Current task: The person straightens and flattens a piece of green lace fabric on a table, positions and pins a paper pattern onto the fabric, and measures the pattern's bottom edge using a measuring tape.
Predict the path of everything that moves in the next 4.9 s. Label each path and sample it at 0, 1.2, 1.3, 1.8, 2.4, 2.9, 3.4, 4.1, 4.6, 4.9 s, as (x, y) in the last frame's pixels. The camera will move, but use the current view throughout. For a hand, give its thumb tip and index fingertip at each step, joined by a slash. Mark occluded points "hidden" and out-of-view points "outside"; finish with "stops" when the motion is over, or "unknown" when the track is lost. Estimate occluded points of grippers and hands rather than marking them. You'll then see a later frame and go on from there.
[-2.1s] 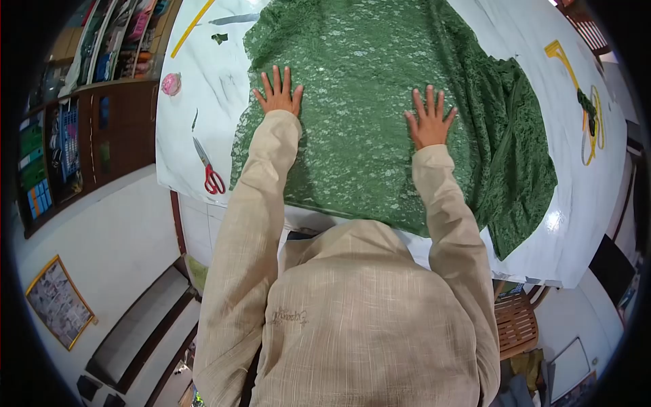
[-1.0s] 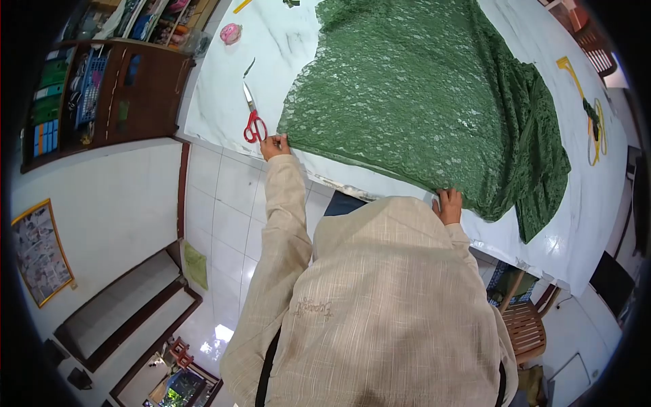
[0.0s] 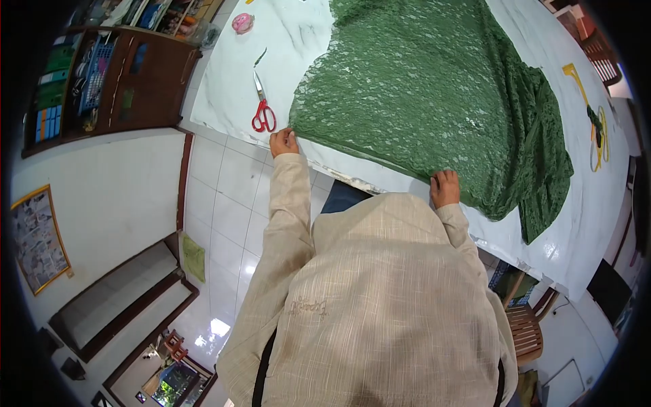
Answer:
green lace fabric: (427, 94) (399, 81) (399, 80) (411, 93) (413, 91) (410, 90) (410, 93) (411, 92) (416, 98) (418, 99)
left hand: (294, 135)/(289, 133) (286, 123)/(283, 112) (293, 120)/(291, 113) (309, 115)/(311, 116) (316, 100)/(316, 98) (307, 103)/(305, 101) (306, 116)/(303, 112) (314, 83)/(310, 79) (310, 119)/(305, 115) (309, 118)/(303, 114)
right hand: (434, 180)/(434, 176) (312, 125)/(313, 122) (311, 124)/(312, 121) (317, 144)/(319, 147) (354, 129)/(350, 136) (368, 121)/(365, 132) (368, 123)/(365, 133) (390, 123)/(388, 131) (370, 139)/(368, 148) (369, 146)/(367, 154)

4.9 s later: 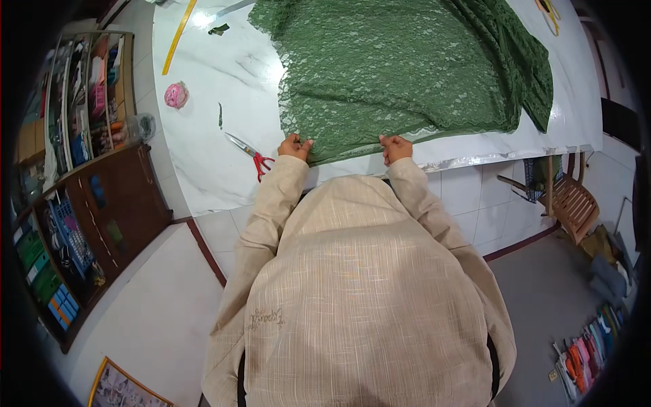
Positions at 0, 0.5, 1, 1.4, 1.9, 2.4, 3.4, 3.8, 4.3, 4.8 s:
green lace fabric: (399, 66) (406, 67) (426, 61) (430, 69) (431, 59) (425, 63) (421, 65) (421, 64) (427, 63) (419, 67)
left hand: (309, 143)/(300, 142) (354, 135)/(349, 116) (374, 127)/(356, 103) (376, 121)/(351, 104) (389, 134)/(381, 118) (393, 141)/(390, 132) (383, 142)/(383, 134) (369, 132)/(354, 116) (366, 139)/(341, 121) (361, 144)/(337, 129)
right hand: (383, 135)/(385, 144) (388, 139)/(389, 142) (498, 119)/(499, 121) (502, 106)/(504, 107) (480, 115)/(480, 111) (443, 125)/(442, 121) (442, 136)/(438, 128) (454, 128)/(453, 117) (485, 130)/(484, 121) (467, 132)/(464, 124)

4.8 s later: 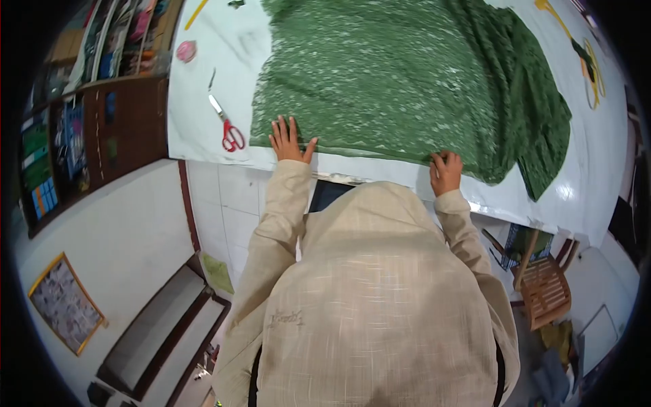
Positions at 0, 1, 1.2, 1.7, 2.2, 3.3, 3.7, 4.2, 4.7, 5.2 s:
green lace fabric: (399, 81) (386, 79) (388, 79) (405, 80) (413, 83) (409, 65) (398, 50) (391, 46) (378, 50) (353, 60)
left hand: (314, 140)/(294, 120) (279, 148)/(277, 143) (278, 148)/(276, 143) (284, 143)/(278, 137) (297, 143)/(288, 133) (311, 108)/(301, 94) (314, 97)/(295, 84) (307, 86)/(282, 76) (302, 107)/(279, 94) (256, 142)/(251, 141)
right hand: (434, 165)/(433, 155) (434, 165)/(434, 155) (434, 165)/(434, 155) (450, 173)/(449, 165) (453, 171)/(453, 165) (456, 114)/(459, 101) (458, 86)/(466, 70) (423, 39)/(433, 21) (309, 58)/(296, 43) (341, 124)/(336, 118)

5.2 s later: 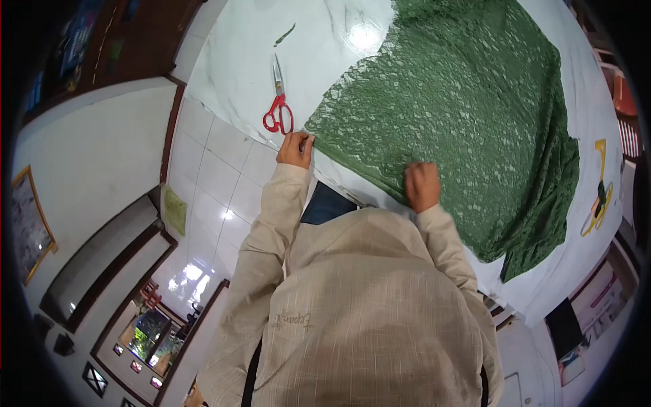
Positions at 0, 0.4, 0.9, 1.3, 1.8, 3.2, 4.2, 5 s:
green lace fabric: (458, 127) (457, 125) (456, 128) (456, 130) (453, 136) (449, 138) (449, 142) (479, 122)
left hand: (310, 140)/(306, 136) (312, 143)/(312, 141) (326, 156)/(331, 150) (329, 155)/(331, 152) (328, 156)/(330, 153) (352, 181)/(363, 172) (373, 183)/(382, 174) (315, 108)/(313, 99)
right hand: (409, 174)/(409, 165) (387, 142)/(387, 137) (372, 174)/(374, 172) (373, 175)/(375, 174) (373, 178)/(374, 178) (420, 210)/(423, 209) (455, 235)/(458, 233) (444, 251)/(449, 245)

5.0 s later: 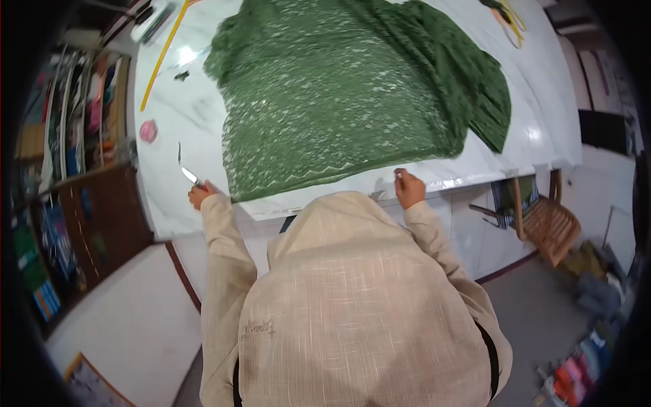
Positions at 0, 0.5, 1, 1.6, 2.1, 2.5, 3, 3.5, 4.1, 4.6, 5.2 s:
orange paper pattern: (195, 2) (195, 2) (195, 2) (195, 2) outside outside (265, 124) (303, 146) (489, 253) (424, 213) (236, 182)
left hand: (226, 178)/(221, 174) (207, 183)/(198, 182) (201, 150)/(188, 143) (206, 131)/(191, 128) (206, 131)/(190, 127) (208, 127)/(196, 126) (226, 136)/(234, 125) (219, 152)/(214, 138) (403, 200)/(400, 176) (380, 204)/(380, 188) (203, 191)/(214, 180)
right hand: (399, 180)/(396, 172) (335, 203)/(335, 193) (347, 195)/(351, 186) outside outside outside (294, 185)/(299, 188) (386, 196)/(386, 201) (505, 254)/(504, 257) (414, 264)/(418, 250) (298, 194)/(293, 187)

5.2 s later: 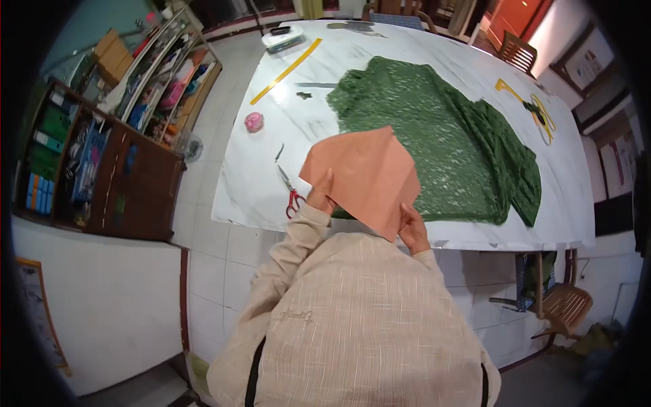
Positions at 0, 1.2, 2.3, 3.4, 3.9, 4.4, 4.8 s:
orange paper pattern: (363, 178) (308, 165) (306, 173) (306, 181) (311, 181) (299, 182) (287, 182)
left hand: (331, 173)/(341, 171) (258, 166)/(262, 168) (249, 165)/(260, 166) (244, 166)/(257, 169) (253, 170)/(265, 173) (244, 180)/(251, 179) (239, 195)/(239, 191)
right hand: (408, 206)/(401, 203) (358, 176)/(355, 175) (353, 189)/(350, 186) (344, 199)/(342, 197) (345, 196)/(343, 195) (330, 196)/(328, 195) (319, 184)/(316, 184)

